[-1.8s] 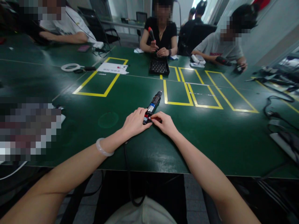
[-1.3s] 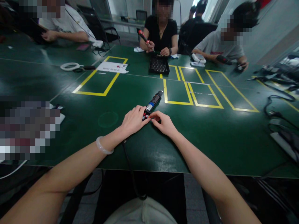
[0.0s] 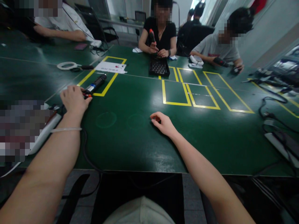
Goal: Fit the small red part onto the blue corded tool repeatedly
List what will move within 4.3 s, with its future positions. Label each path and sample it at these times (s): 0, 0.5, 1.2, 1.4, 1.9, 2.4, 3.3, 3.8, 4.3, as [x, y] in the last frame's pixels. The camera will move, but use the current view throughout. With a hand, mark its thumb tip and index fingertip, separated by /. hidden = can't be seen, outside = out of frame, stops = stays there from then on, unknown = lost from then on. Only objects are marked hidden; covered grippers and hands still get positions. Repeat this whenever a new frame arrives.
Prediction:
blue and black corded tool: [101, 88] [95, 88] [95, 88] [95, 88] [95, 88] [95, 88] [95, 88] [96, 88] [126, 96]
small red part: [99, 95] [97, 90] [150, 119] stops

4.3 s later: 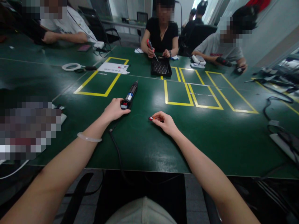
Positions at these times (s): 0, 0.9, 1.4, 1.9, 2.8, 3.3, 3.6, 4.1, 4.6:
blue and black corded tool: [130, 96] [153, 109] [153, 108] [119, 94] [90, 88] [93, 88] stops
small red part: [151, 119] [150, 119] [149, 118] [112, 104] [91, 98] [107, 95] [145, 116] [152, 122] [151, 117]
left hand: [130, 111]/[125, 101] [150, 124]/[149, 110] [148, 120]/[146, 109] [117, 105]/[111, 97] [99, 98]/[90, 96] [107, 93]/[107, 93] [148, 114]/[150, 109] [150, 121]/[152, 115] [150, 119]/[150, 117]

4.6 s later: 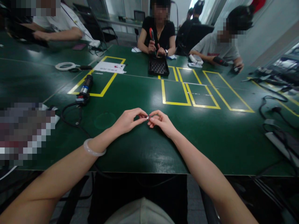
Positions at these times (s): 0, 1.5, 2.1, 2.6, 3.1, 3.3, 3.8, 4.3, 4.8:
blue and black corded tool: [85, 90] hidden [149, 108] [149, 109] [145, 106] [132, 99] [96, 89] [93, 88] [92, 89]
small red part: [148, 118] [148, 118] [149, 119] [147, 120] [139, 116] [126, 110] [93, 100] [92, 100] [85, 95]

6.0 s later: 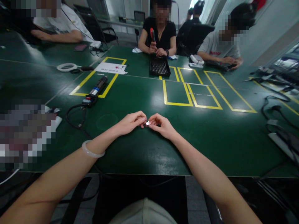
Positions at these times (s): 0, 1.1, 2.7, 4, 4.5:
blue and black corded tool: [95, 91] [95, 91] [104, 92] [150, 108] [150, 107]
left hand: [147, 119]/[146, 122] [148, 123]/[147, 122] [108, 107]/[100, 98] [148, 124]/[143, 113] [150, 121]/[144, 107]
right hand: [148, 126]/[149, 123] [149, 124]/[151, 120] [150, 125]/[152, 122] [150, 123]/[151, 120] [153, 122]/[149, 120]

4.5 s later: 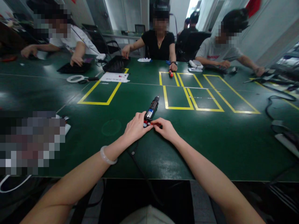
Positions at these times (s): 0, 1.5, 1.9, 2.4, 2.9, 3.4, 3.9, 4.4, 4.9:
blue and black corded tool: [150, 112] [97, 98] stops
small red part: [151, 123] [97, 108] [96, 107] [94, 100] [147, 130] [151, 125] stops
left hand: [152, 125]/[146, 113] [99, 108]/[90, 101] [98, 108]/[93, 107] [97, 103]/[93, 101] [151, 126]/[154, 118] [150, 129]/[152, 124] [150, 127]/[149, 126] [138, 116]/[138, 116] [102, 112]/[90, 108]
right hand: [155, 126]/[151, 125] [155, 126]/[152, 125] [155, 126]/[151, 125] [155, 127]/[151, 125] [150, 132]/[149, 127] [152, 125]/[153, 126] [151, 129]/[151, 125] stops

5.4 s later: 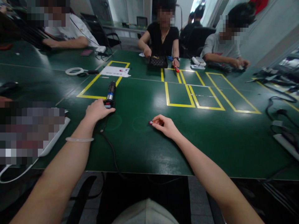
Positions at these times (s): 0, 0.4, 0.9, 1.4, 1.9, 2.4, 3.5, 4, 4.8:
blue and black corded tool: [110, 96] [142, 105] [153, 111] [152, 110] [138, 104] [97, 94] stops
small red part: [151, 123] [152, 121] [153, 121] [151, 121] [134, 113] [95, 103] [146, 119] [150, 124] [151, 122]
left hand: [116, 109]/[107, 104] [143, 119]/[137, 110] [151, 126]/[147, 117] [153, 122]/[145, 116] [137, 115]/[129, 107] [100, 104]/[88, 100] [147, 118]/[150, 110] [147, 119]/[153, 115] [151, 122]/[150, 123]
right hand: [152, 125]/[153, 123] [153, 122]/[155, 121] [153, 124]/[155, 121] [155, 122]/[152, 122] [159, 120]/[157, 117] [158, 121]/[156, 118] [152, 127]/[151, 121] stops

